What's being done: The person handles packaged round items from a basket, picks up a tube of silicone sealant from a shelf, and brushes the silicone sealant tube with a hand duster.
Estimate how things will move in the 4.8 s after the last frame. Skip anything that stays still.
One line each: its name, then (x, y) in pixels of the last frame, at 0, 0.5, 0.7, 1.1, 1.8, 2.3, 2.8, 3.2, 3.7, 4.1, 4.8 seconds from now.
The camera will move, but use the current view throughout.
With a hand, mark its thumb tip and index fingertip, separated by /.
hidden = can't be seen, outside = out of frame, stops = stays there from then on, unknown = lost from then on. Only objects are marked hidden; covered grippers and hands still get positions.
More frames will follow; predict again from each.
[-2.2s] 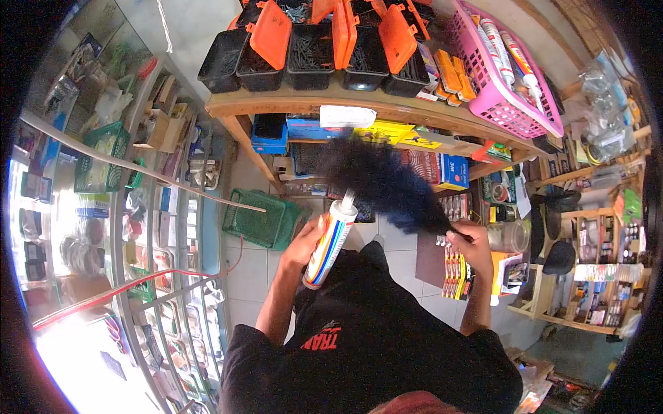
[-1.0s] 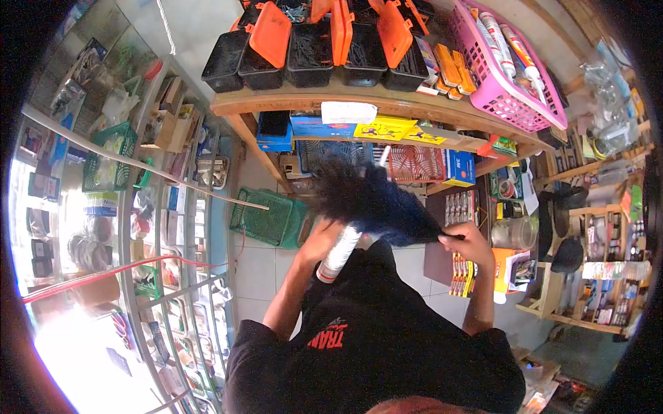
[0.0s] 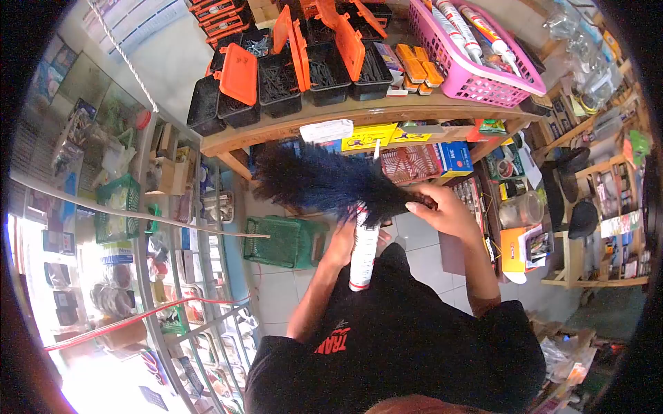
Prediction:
white silicone sealant tube: (366, 242) (359, 243) (358, 243) (359, 249) (366, 250) (367, 247) (365, 248) (364, 250) (356, 250) (354, 250) (350, 251)
dark feather duster: (331, 186) (312, 197) (309, 197) (284, 176) (302, 190) (306, 182) (293, 187) (306, 195) (303, 199) (317, 208) (346, 214)
left hand: (356, 210)/(381, 222) (347, 218)/(371, 231) (350, 216)/(371, 230) (355, 236)/(372, 226) (375, 228)/(375, 218) (372, 221)/(377, 216) (369, 225)/(374, 218) (358, 223)/(372, 220) (344, 220)/(365, 219) (348, 226)/(366, 230) (338, 232)/(351, 227)
right hand: (410, 207)/(414, 202) (389, 228)/(394, 203) (394, 227)/(399, 200) (405, 218)/(407, 217) (395, 213)/(398, 212) (397, 209)/(399, 214) (396, 203)/(396, 216) (402, 202)/(403, 214) (402, 205)/(401, 213) (412, 203)/(413, 217) (436, 204)/(435, 216)

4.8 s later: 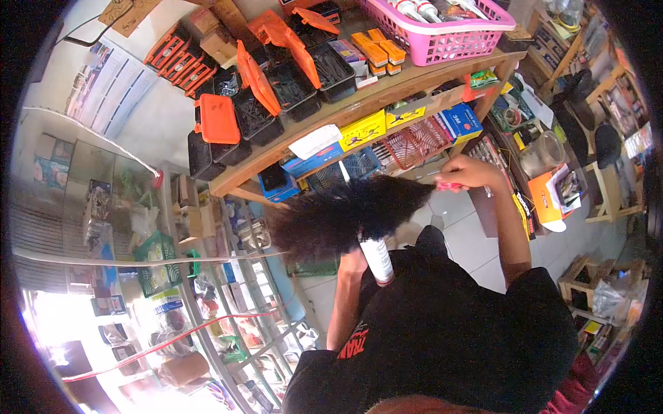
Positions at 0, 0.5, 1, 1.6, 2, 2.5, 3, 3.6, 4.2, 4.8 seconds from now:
white silicone sealant tube: (372, 246) (374, 244) (371, 241) (374, 238) (379, 257) (367, 233) (367, 244) (361, 224) (368, 246) (368, 242)
dark feather duster: (354, 213) (371, 205) (371, 192) (344, 169) (367, 236) (393, 261) (381, 204) (393, 241) (386, 220) (387, 208)
left hand: (355, 231)/(368, 223) (358, 226)/(377, 226) (348, 222)/(364, 215) (348, 214)/(372, 210) (355, 220)/(367, 220) (344, 217)/(365, 211) (340, 223)/(357, 216) (343, 217)/(361, 207) (343, 220)/(361, 215) (357, 227)/(364, 224)
right hand: (439, 178)/(444, 190) (451, 173)/(458, 183) (445, 169)/(450, 180) (409, 206)/(418, 214) (437, 243)/(432, 237) (454, 228)/(446, 227) (449, 208)/(443, 203) (454, 216)/(448, 214) (450, 208)/(444, 204) (457, 204)/(450, 202)

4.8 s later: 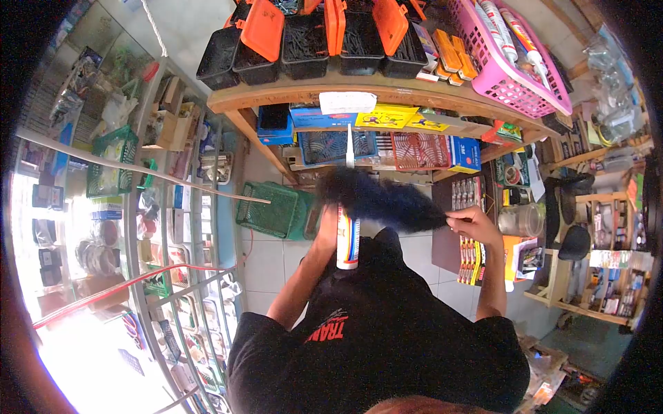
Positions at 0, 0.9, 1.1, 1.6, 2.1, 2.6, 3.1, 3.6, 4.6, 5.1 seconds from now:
dark feather duster: (381, 201) (374, 259) (380, 195) (373, 254) (381, 208) (373, 253) (381, 206) (373, 259) (370, 252) (374, 209)
left hand: (344, 206)/(351, 206) (321, 190)/(350, 191) (327, 191)/(350, 192) (334, 189)/(360, 190) (339, 198)/(355, 198) (332, 194)/(354, 195) (326, 197)/(348, 197) (332, 199)/(351, 204) (331, 192)/(346, 188) (343, 210)/(349, 206)
right hand: (449, 228)/(443, 223) (446, 238)/(441, 234) (448, 231)/(443, 226) (442, 241)/(439, 240) (446, 236)/(445, 236) (445, 243)/(440, 239) (447, 238)/(443, 235) (443, 247)/(438, 244) (441, 240)/(436, 237) (439, 230)/(435, 226)

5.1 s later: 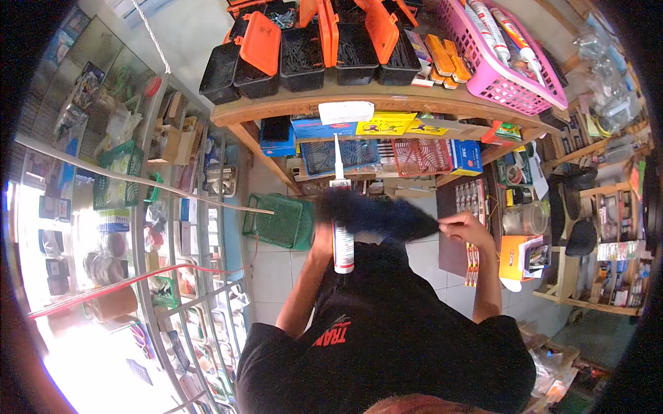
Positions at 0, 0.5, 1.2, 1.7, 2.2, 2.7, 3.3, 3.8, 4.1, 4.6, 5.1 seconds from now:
white silicone sealant tube: (343, 234) (344, 248) (345, 221) (344, 223) (345, 230) (346, 224) (329, 211) (286, 184) (278, 172) (270, 167) (272, 162)
dark feather duster: (377, 215) (375, 232) (377, 249) (378, 258) (381, 203) (378, 266) (384, 193) (397, 211) (386, 217) (370, 224) (363, 217)
left hand: (346, 218)/(352, 213) (332, 204)/(351, 208) (339, 210)/(353, 210) (327, 203)/(353, 207) (331, 210)/(348, 208) (339, 209)/(352, 208) (309, 194)/(331, 193) (255, 176)/(277, 162) (244, 169)/(271, 156) (235, 167)/(262, 149) (237, 162)/(267, 150)
right hand: (442, 233)/(437, 229) (440, 240)/(436, 240) (444, 244)/(439, 240) (446, 244)/(440, 238) (446, 235)/(442, 231) (446, 247)/(440, 242) (448, 227)/(444, 226) (463, 243)/(466, 250) (454, 250)/(452, 243) (438, 250)/(436, 243) (427, 251)/(425, 247)

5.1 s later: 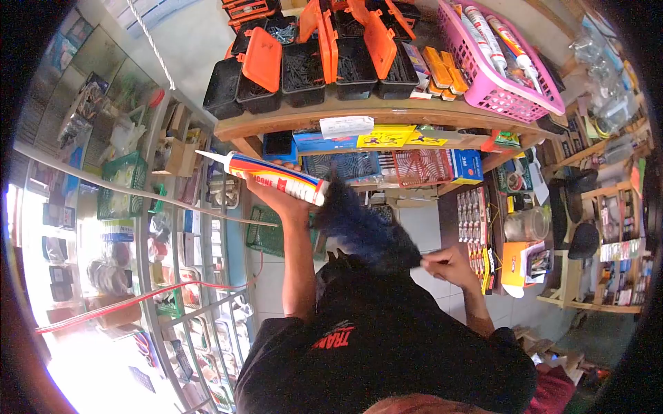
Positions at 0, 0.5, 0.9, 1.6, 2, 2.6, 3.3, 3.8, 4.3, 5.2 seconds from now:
white silicone sealant tube: (276, 177) (263, 179) (260, 182) (257, 188) (249, 190) (255, 185) (259, 181) (260, 185) stops
dark feather duster: (365, 229) (394, 213) (391, 213) (364, 220) (360, 229) (360, 218) (361, 221) (362, 214) (363, 225) (372, 235)
left hand: (241, 177)/(270, 164) (229, 180)/(253, 166) (225, 184)/(248, 167) (220, 188)/(243, 169) (214, 192)/(234, 171) (220, 187)/(240, 167) (224, 184)/(252, 168) (226, 186)/(255, 171) (230, 186)/(259, 172) (229, 193)/(253, 174)
right hand: (428, 261)/(426, 257) (450, 252)/(456, 256) (448, 252)/(459, 261) (427, 252)/(425, 248) (425, 255)/(421, 251) (421, 252)/(416, 248) (422, 251)/(419, 254) (426, 248)/(420, 248) (427, 258)/(441, 265) (432, 264)/(445, 270)

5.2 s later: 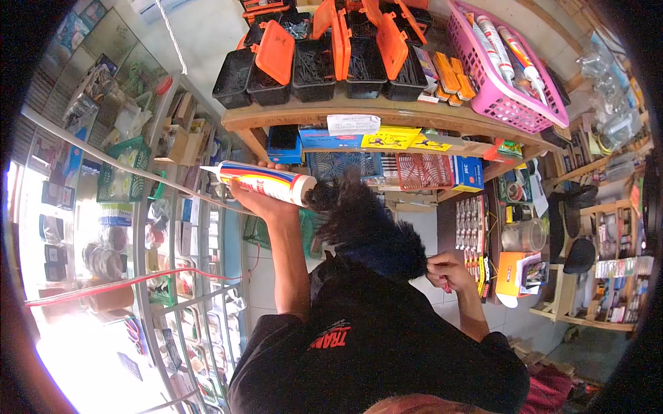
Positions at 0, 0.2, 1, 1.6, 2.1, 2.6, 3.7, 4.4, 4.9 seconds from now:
white silicone sealant tube: (265, 181) (268, 184) (271, 186) (265, 182) (265, 180) (258, 182) (367, 197) (508, 96) (488, 23)
dark feather duster: (371, 234) (369, 232) (374, 220) (373, 217) (360, 238) (443, 175) (549, 53) (577, 74) (577, 74)
left hand: (231, 183)/(257, 165) (232, 184)/(256, 166) (236, 186)/(261, 169) (232, 181)/(259, 166) (232, 176)/(259, 165) (227, 177)/(252, 169) (367, 197)/(368, 171) (488, 121)/(465, 77) (466, 133)/(463, 112)
right hand: (430, 267)/(442, 273) (426, 265)/(439, 272) (428, 257)/(429, 264) (437, 251)/(437, 243) (418, 263)/(414, 256) (500, 235)/(498, 237) (546, 82)/(551, 59) (538, 124)/(536, 77) (489, 31)/(483, 5)

